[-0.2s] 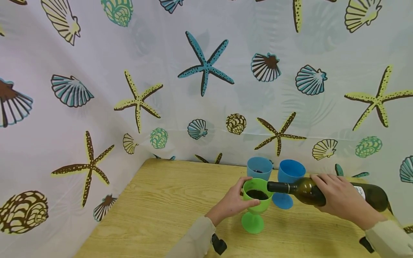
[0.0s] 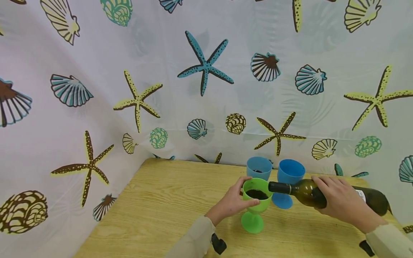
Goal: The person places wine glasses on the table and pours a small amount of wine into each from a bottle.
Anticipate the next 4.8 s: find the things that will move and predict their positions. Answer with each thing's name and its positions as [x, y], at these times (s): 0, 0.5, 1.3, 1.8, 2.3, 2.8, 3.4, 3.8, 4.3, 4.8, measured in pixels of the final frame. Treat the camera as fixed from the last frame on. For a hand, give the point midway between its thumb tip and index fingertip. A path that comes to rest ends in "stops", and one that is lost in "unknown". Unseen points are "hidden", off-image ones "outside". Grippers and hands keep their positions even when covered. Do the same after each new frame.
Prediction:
dark green wine bottle: [332, 196] [334, 203] [326, 201] [323, 198] [315, 194] [312, 195] [310, 193] [310, 192] [312, 193] [318, 195]
right hand: [291, 187] [296, 192] [297, 188] [299, 183] [292, 181] [290, 179] [287, 178] [287, 177] [290, 178] [296, 181]

